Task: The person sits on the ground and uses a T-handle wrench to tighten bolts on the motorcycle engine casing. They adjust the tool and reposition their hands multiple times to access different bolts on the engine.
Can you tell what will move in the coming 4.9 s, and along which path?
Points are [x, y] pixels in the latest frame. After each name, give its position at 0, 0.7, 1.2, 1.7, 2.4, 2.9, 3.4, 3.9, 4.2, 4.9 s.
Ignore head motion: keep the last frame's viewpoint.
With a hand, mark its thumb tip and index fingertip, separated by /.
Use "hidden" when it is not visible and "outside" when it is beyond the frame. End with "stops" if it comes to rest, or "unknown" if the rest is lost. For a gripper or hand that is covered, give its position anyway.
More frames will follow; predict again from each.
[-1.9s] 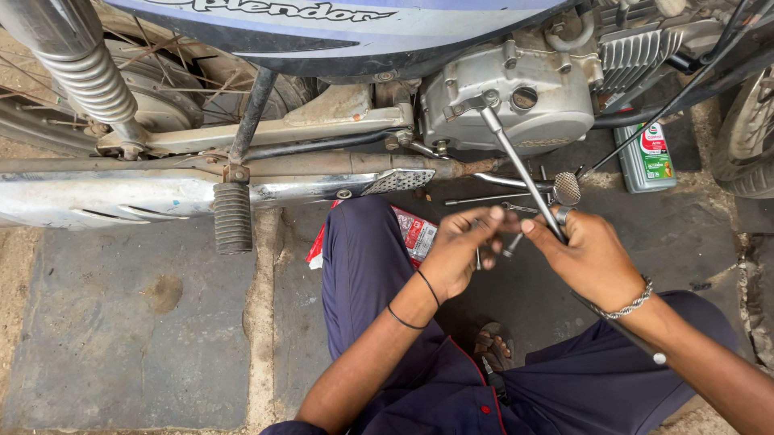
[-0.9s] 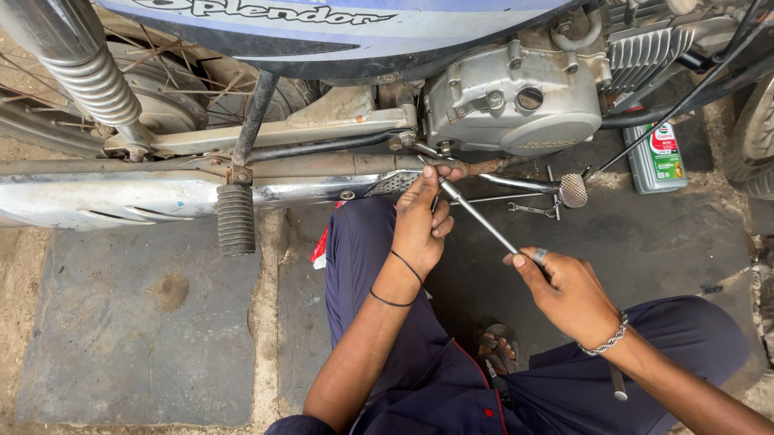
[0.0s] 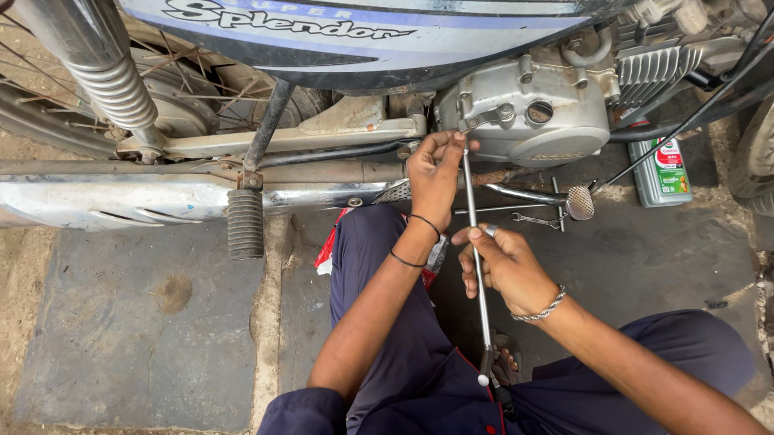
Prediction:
T-handle socket wrench: [476, 256] [479, 238] [471, 235] [461, 227] [464, 227] [471, 227] stops
left hand: [460, 136]/[464, 136] [468, 160]/[483, 170] [468, 175]/[471, 187] [455, 176]/[471, 179] [465, 171]/[468, 179] [464, 175]/[486, 176] [459, 167]/[481, 174] [457, 161]/[478, 174] [470, 168]/[473, 179] [476, 152]/[469, 177]
right hand: [473, 230]/[458, 244] [482, 206]/[459, 218] [480, 226]/[455, 228] [470, 238]/[456, 232] [471, 225]/[450, 221] [476, 213]/[457, 218] [474, 224]/[461, 224] [477, 221]/[463, 219] [478, 219]/[465, 215] [483, 209]/[465, 207]

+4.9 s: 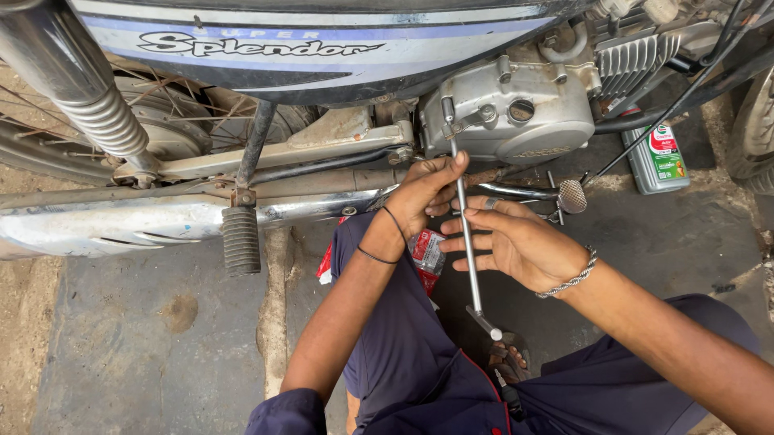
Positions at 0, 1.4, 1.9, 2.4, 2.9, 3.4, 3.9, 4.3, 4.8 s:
T-handle socket wrench: [466, 224] [494, 243] [490, 273] [475, 271] [446, 251] [448, 241] [451, 233] [449, 225] [446, 226]
handful of steel bolts: hidden [438, 276] [412, 229] [423, 185] hidden hidden hidden hidden hidden
steel casing bolt: hidden [449, 233] [411, 182] [414, 181] [428, 135] [429, 131] hidden hidden hidden
left hand: [463, 154]/[458, 179] [445, 239]/[454, 237] [407, 185]/[423, 184] [418, 190]/[435, 195] [430, 159]/[437, 153] [431, 151]/[440, 157] [434, 144]/[441, 162] [440, 173]/[450, 178] [436, 177]/[450, 179]
right hand: [472, 210]/[454, 210] [475, 248]/[471, 257] [484, 270]/[472, 277] [468, 273]/[458, 270] [442, 235]/[428, 243] [443, 228]/[429, 235] [448, 223]/[432, 230] [445, 205]/[427, 218] [445, 207]/[429, 219]

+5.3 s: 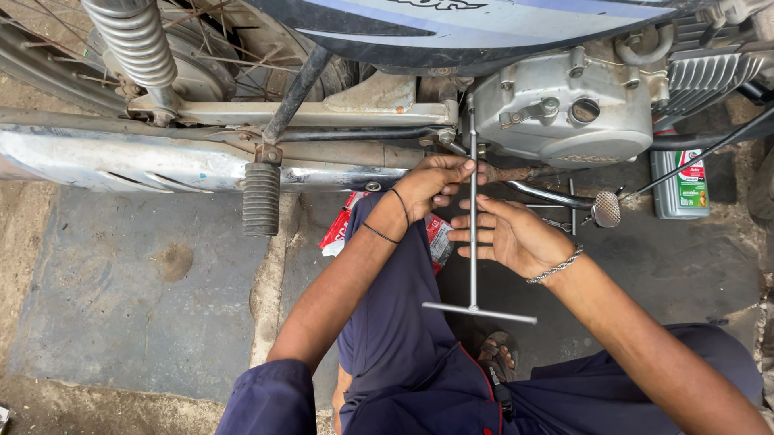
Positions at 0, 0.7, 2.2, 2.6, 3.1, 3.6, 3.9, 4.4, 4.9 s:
T-handle socket wrench: [473, 217] [474, 218] [473, 216] [478, 217] [479, 240] [496, 246] [501, 242] [501, 252] [506, 269]
handful of steel bolts: hidden hidden hidden hidden [440, 230] [457, 248] [462, 272] [450, 239] [441, 213]
steel casing bolt: hidden hidden hidden hidden hidden [475, 246] [481, 242] [449, 215] [436, 185]
left hand: [474, 160]/[485, 170] [483, 158]/[474, 180] [479, 153]/[466, 174] [474, 152]/[483, 166] [444, 204]/[453, 182] [452, 222]/[470, 215] [469, 234]/[479, 245] [443, 211]/[450, 212] [426, 179]/[436, 182]
right hand: [483, 196]/[461, 207] [488, 200]/[470, 208] [486, 199]/[467, 205] [489, 203]/[469, 207] [461, 239]/[459, 246] [472, 249]/[475, 258] [480, 244]/[481, 257] [498, 243]/[488, 267] [503, 262]/[501, 285]

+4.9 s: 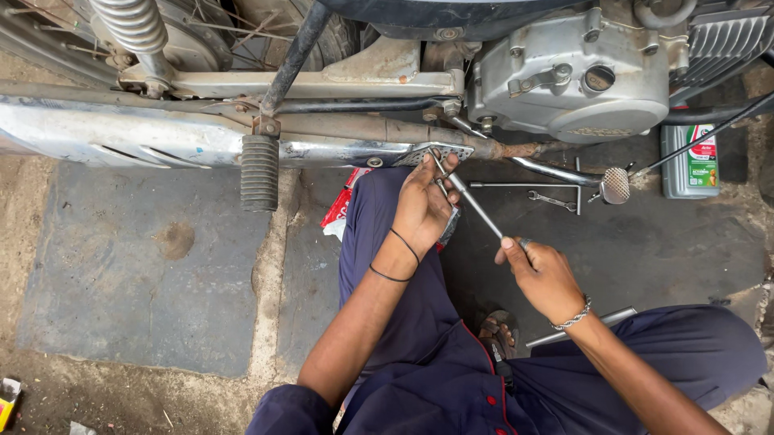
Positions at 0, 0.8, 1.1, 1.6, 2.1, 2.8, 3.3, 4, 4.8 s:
T-handle socket wrench: [508, 247] [513, 244] [507, 249] [512, 247] [508, 247] [478, 223] [472, 220] [474, 218] [473, 209]
steel casing bolt: [438, 161] [442, 164] [442, 165] [444, 160] [452, 162] [468, 121] [466, 113] hidden hidden
left hand: [427, 154]/[438, 157] [435, 155]/[445, 157] [433, 156]/[449, 163] [442, 165]/[456, 167] [454, 167]/[471, 171] [467, 138]/[467, 127] [465, 139]/[466, 129] [467, 136]/[467, 130] [480, 162]/[478, 170]
right hand: [505, 240]/[502, 263] [504, 241]/[505, 249] [501, 243]/[495, 256] [507, 246]/[505, 251] [502, 244]/[499, 248] [480, 200]/[460, 215] [476, 202]/[458, 214] [479, 199]/[461, 210] [476, 193]/[456, 198]

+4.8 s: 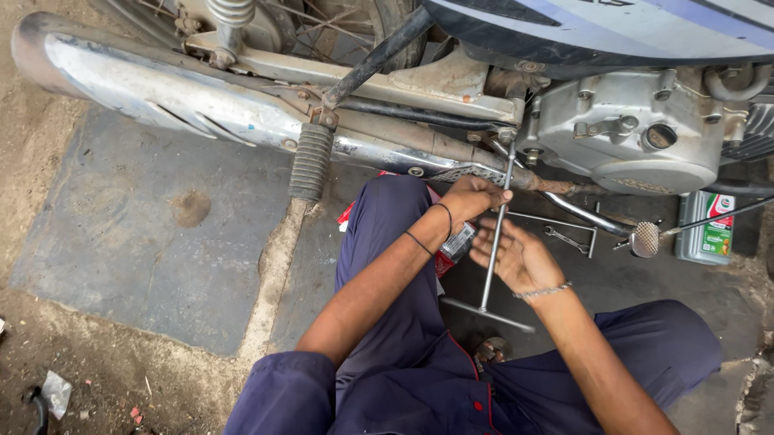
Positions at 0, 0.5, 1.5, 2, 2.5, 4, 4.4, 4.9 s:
T-handle socket wrench: [497, 236] [500, 233] [494, 244] [488, 240] [491, 250] [501, 266] [540, 295] [555, 302]
left hand: [511, 192]/[507, 199] [506, 200]/[511, 206] [495, 202]/[507, 207] [489, 193]/[493, 206] [500, 192]/[491, 206] [476, 194]/[494, 192] [506, 213]/[499, 210] [511, 192]/[521, 205]
right hand: [505, 221]/[483, 223] [510, 229]/[485, 233] [501, 235]/[487, 236] [493, 236]/[485, 238] [494, 241]/[490, 240] [495, 272]/[490, 271] [539, 304]/[529, 288] [552, 308]/[550, 290]

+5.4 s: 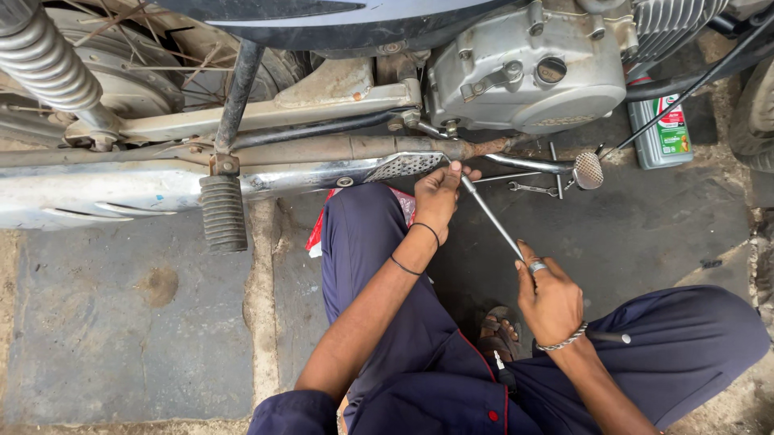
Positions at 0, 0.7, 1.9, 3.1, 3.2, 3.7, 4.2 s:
T-handle socket wrench: [522, 259] [515, 263] [503, 222] [533, 272] [530, 273] [528, 274] [521, 277]
steel casing bolt: [450, 163] [478, 157] hidden hidden hidden hidden hidden
left hand: [457, 163]/[470, 174] [483, 164]/[492, 172] [485, 138]/[484, 123] [487, 128]/[480, 116] [489, 128]/[484, 116] [469, 134]/[467, 127] [457, 127]/[460, 125]
right hand: [518, 264]/[520, 242] [519, 270]/[504, 253] [506, 215]/[494, 203] [535, 270]/[521, 257] [532, 272]/[517, 259] [529, 274]/[516, 260] [521, 276]/[508, 263]

